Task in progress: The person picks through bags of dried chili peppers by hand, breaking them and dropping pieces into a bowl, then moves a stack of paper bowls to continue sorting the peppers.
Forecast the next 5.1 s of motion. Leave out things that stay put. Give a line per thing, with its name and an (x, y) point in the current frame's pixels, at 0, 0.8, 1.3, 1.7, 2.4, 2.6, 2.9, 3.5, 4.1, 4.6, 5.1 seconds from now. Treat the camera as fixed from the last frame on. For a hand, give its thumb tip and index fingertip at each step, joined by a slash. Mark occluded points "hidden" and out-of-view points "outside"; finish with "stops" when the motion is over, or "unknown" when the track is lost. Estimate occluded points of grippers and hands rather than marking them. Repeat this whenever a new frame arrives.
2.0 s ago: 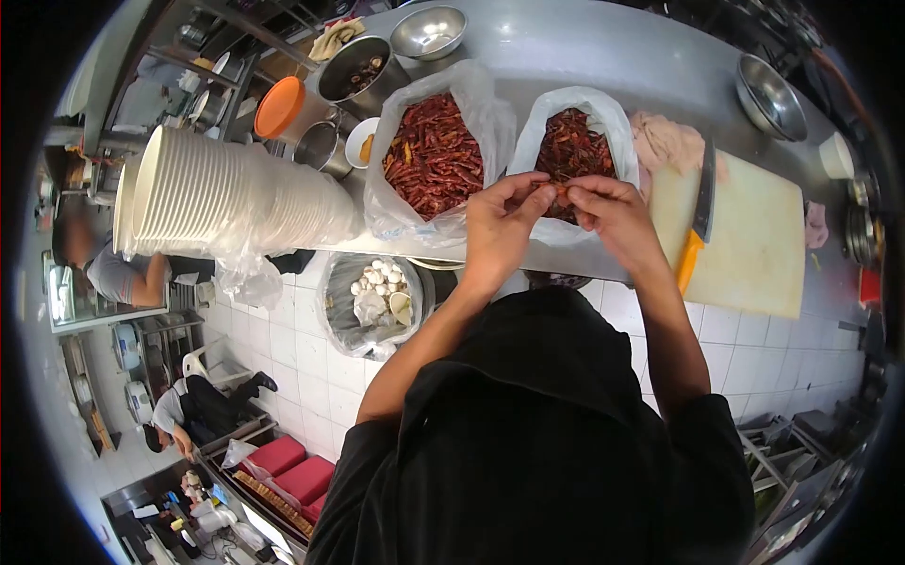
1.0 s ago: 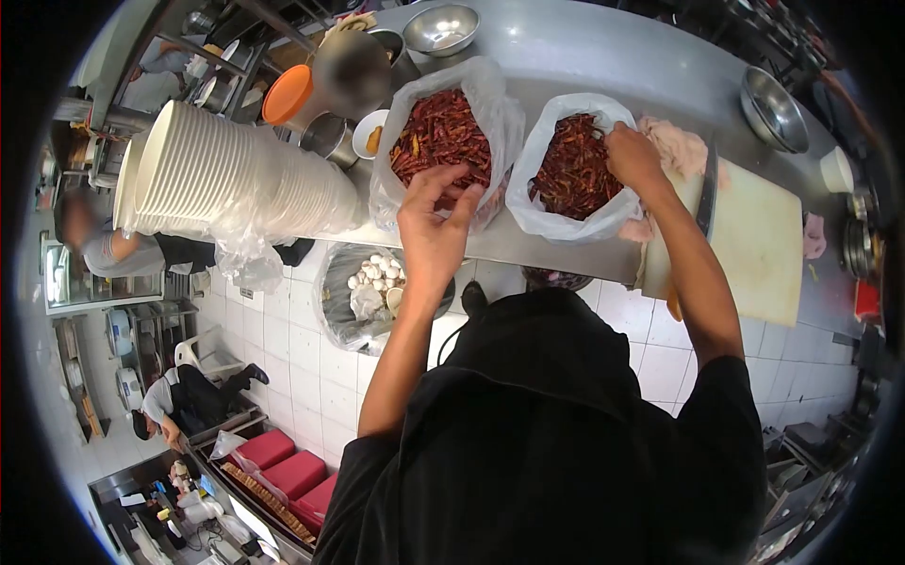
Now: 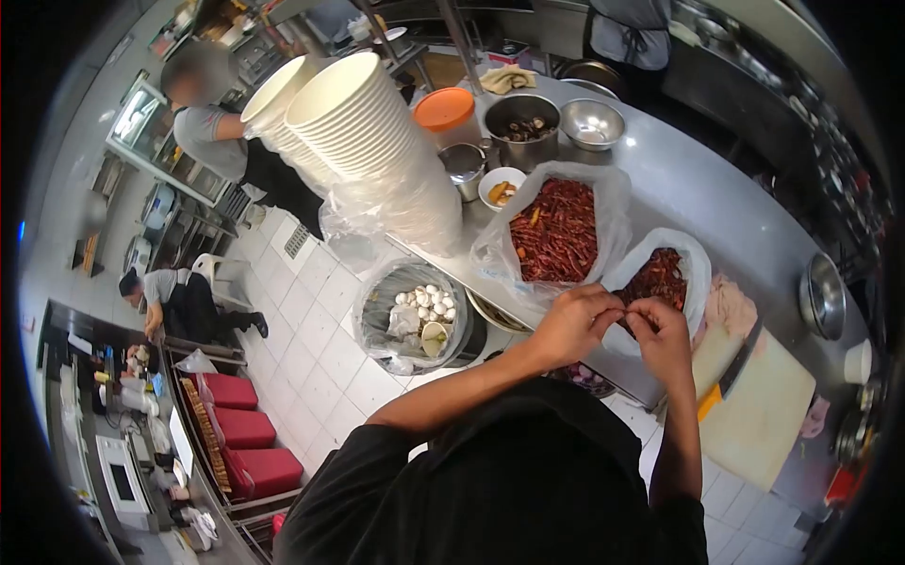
white paper bowl: (276, 92) (276, 92) (282, 90) (225, 72) (315, 69) (335, 81) (333, 87) stops
dried red chili pepper: (624, 309) (548, 242) hidden hidden hidden hidden hidden hidden hidden hidden hidden
left hand: (616, 315)/(619, 307) (555, 247)/(558, 234) (272, 103)/(262, 88) (182, 84)/(186, 83) (276, 85)/(277, 81) (304, 112)/(305, 101) (304, 127)/(299, 103) (483, 309)/(491, 289) (573, 341)/(582, 321) (578, 345)/(582, 328) (635, 311)/(641, 294)
right hand: (632, 319)/(630, 313) (641, 308)/(635, 307) (568, 302)/(564, 303) (556, 300)/(553, 300) (528, 291)/(526, 294) (500, 287)/(499, 288) (410, 288)/(412, 285) (642, 283)/(646, 272) (675, 295)/(674, 288) (661, 280)/(657, 276) (651, 310)/(650, 306)

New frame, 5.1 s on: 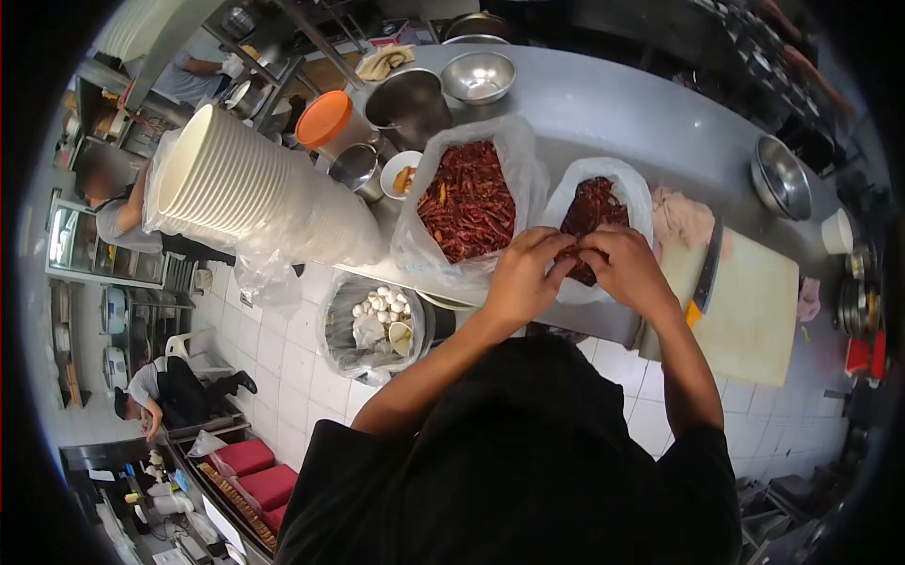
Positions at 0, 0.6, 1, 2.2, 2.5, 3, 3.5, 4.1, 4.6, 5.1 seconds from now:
dried red chili pepper: (575, 249) (519, 291) (467, 210) hidden hidden hidden hidden hidden hidden hidden
dried red chili pepper: hidden hidden hidden hidden hidden (577, 271) (528, 277) hidden hidden hidden
left hand: (569, 263)/(570, 243) (512, 299)/(514, 290) (465, 221)/(472, 213) (467, 305)/(467, 289) (521, 283)/(525, 266) (573, 277)/(573, 269) (521, 279)/(525, 271) (407, 185)/(404, 168) (425, 310)/(426, 298) (493, 313)/(495, 298)
right hand: (588, 255)/(586, 250) (531, 290)/(528, 290) (481, 314)/(480, 311) (607, 204)/(607, 201) (609, 224)/(603, 222) (581, 284)/(576, 273) (539, 281)/(533, 279) (399, 316)/(394, 310) (581, 245)/(577, 239) (615, 230)/(618, 228)

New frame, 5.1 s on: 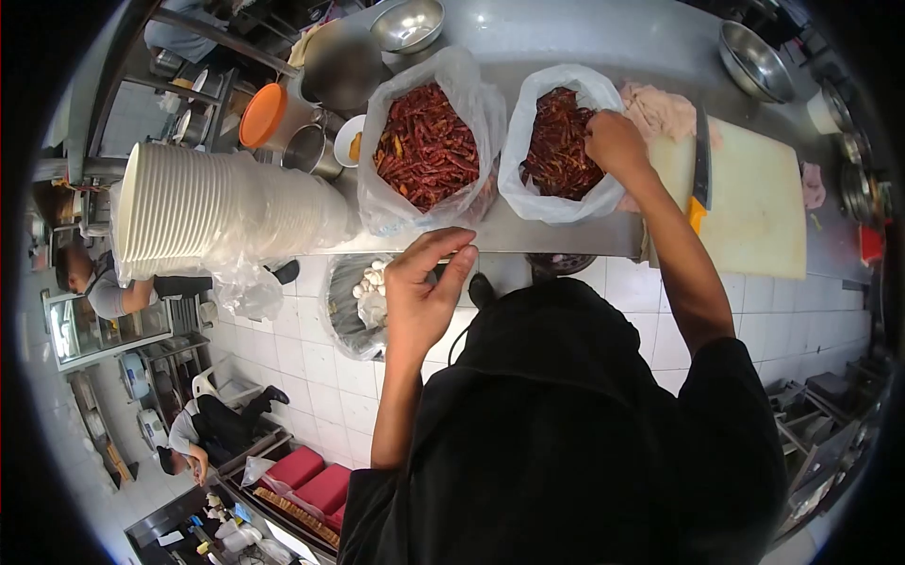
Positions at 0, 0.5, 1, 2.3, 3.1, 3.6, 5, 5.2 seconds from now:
dried red chili pepper: hidden hidden hidden hidden hidden hidden (543, 214) (456, 174)
left hand: (470, 252)/(468, 235) (502, 243)/(503, 224) (523, 192)/(515, 169) (291, 274)/(285, 263) (426, 191)/(420, 165) (490, 191)/(484, 165) (535, 212)/(535, 210) (461, 173)/(458, 165)
right hand: (591, 138)/(593, 135) (583, 142)/(586, 134) (552, 172)/(551, 167) (363, 323)/(356, 312) (574, 110)/(575, 112) (555, 152)/(549, 145) (562, 220)/(555, 215) (547, 211)/(543, 208)

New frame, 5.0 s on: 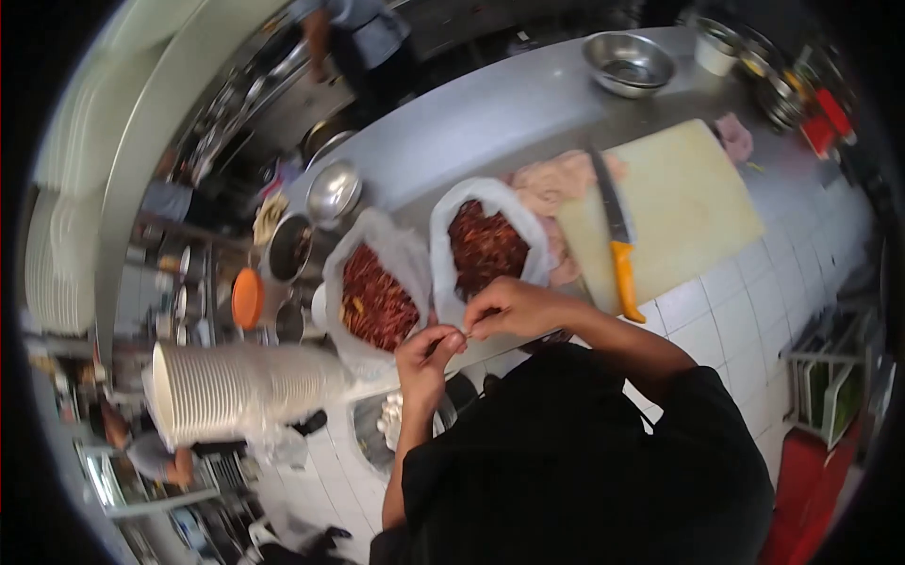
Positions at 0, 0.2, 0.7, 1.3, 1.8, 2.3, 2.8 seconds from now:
dried red chili pepper: (464, 336) (397, 325) hidden hidden hidden hidden hidden
left hand: (458, 336)/(459, 334) (400, 323)/(395, 317) (267, 371)/(254, 360) (387, 386)/(380, 376) (448, 337)/(439, 322) (485, 289)/(476, 265) (478, 302)/(467, 280)
right hand: (478, 335)/(473, 333) (466, 332)/(464, 330) (382, 445)/(375, 442) (504, 248)/(506, 245) (518, 253)/(523, 251) (502, 269)/(504, 267) (514, 258)/(515, 262)

